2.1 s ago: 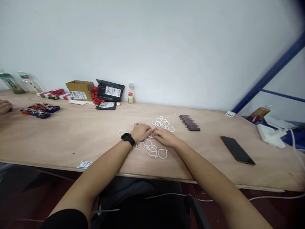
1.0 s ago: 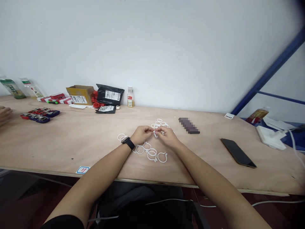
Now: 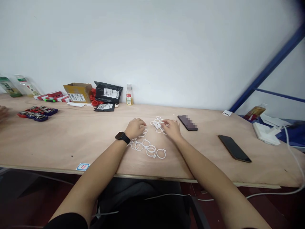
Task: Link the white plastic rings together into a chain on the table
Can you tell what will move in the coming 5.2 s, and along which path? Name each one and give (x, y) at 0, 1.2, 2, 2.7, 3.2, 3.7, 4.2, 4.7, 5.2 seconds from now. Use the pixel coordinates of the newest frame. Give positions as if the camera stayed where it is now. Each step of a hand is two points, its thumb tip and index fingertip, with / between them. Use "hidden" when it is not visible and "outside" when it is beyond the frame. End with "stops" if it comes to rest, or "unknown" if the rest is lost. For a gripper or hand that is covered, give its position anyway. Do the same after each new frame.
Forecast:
white plastic ring: (144, 132) (152, 135) (154, 133) (159, 126) hidden hidden hidden hidden hidden
white plastic ring: (146, 144) (146, 144) (146, 144) (146, 144) (149, 128) (153, 128) (153, 130) (160, 127) hidden
white plastic ring: (151, 150) (151, 150) (151, 150) (151, 150) (151, 150) (151, 150) (151, 150) (151, 150) (151, 132)
left hand: (142, 127)/(146, 126) (150, 133)/(152, 132) (152, 132)/(152, 133) (145, 135)/(147, 135) (147, 125)/(148, 126) (154, 129)/(153, 128) (154, 129)/(153, 130) (152, 142)/(153, 141) (151, 131)/(153, 130)
right hand: (162, 123)/(162, 122) (155, 135)/(152, 136) (154, 131)/(154, 132) (160, 124)/(158, 121) (153, 130)/(151, 127) (155, 128)/(152, 127) (155, 129)/(151, 128) (161, 124)/(159, 123) (154, 131)/(152, 130)

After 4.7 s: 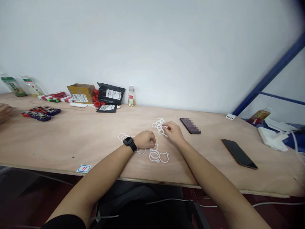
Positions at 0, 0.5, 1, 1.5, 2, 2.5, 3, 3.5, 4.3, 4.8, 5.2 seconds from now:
white plastic ring: (154, 155) (154, 135) (155, 135) (155, 134) (162, 130) hidden hidden hidden hidden hidden hidden
white plastic ring: (155, 147) (155, 147) (155, 147) (155, 147) (153, 142) (157, 133) (157, 130) (157, 131) (162, 129) hidden hidden
white plastic ring: (164, 157) (164, 157) (164, 157) (164, 157) (164, 157) (164, 157) (164, 157) (164, 157) (160, 150) (156, 134) (156, 133)
left hand: (154, 144)/(155, 143) (154, 133)/(155, 132) (156, 132)/(157, 132) (155, 132)/(156, 132) (152, 140)/(152, 139) (157, 132)/(153, 132) (155, 130)/(156, 130) (155, 131)/(156, 132) (160, 147)/(160, 148) (156, 131)/(157, 131) (157, 131)/(157, 132)
right hand: (163, 126)/(161, 125) (157, 133)/(154, 132) (157, 132)/(155, 132) (158, 132)/(155, 132) (162, 127)/(160, 127) (154, 136)/(152, 130) (158, 131)/(155, 129) (157, 131)/(155, 132) (162, 126)/(161, 126) (157, 131)/(156, 129) (157, 131)/(156, 131)

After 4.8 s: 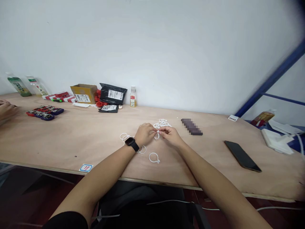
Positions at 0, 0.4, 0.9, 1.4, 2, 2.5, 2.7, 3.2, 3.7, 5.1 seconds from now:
white plastic ring: (157, 135) (157, 134) (166, 129) hidden hidden hidden hidden hidden hidden hidden
white plastic ring: (153, 157) (153, 157) (153, 157) (156, 157) (156, 135) (157, 136) (157, 133) (163, 132) hidden hidden
white plastic ring: (142, 149) (142, 149) (142, 149) (142, 149) (142, 149) (142, 149) (142, 149) (146, 148) (156, 134) (158, 129)
left hand: (157, 132)/(158, 131) (158, 132)/(158, 133) (158, 152)/(159, 146) (160, 155)/(160, 147) (157, 131)/(156, 131) (159, 133)/(158, 133) (158, 131)/(158, 129) (146, 147)/(148, 142) (152, 131)/(153, 130) (158, 131)/(158, 129)
right hand: (158, 131)/(157, 130) (158, 131)/(157, 132) (167, 126)/(164, 125) (165, 126)/(163, 126) (159, 131)/(156, 130) (158, 132)/(158, 133) (159, 131)/(158, 131) (162, 129)/(160, 128) (155, 137)/(153, 133) (159, 132)/(157, 127)

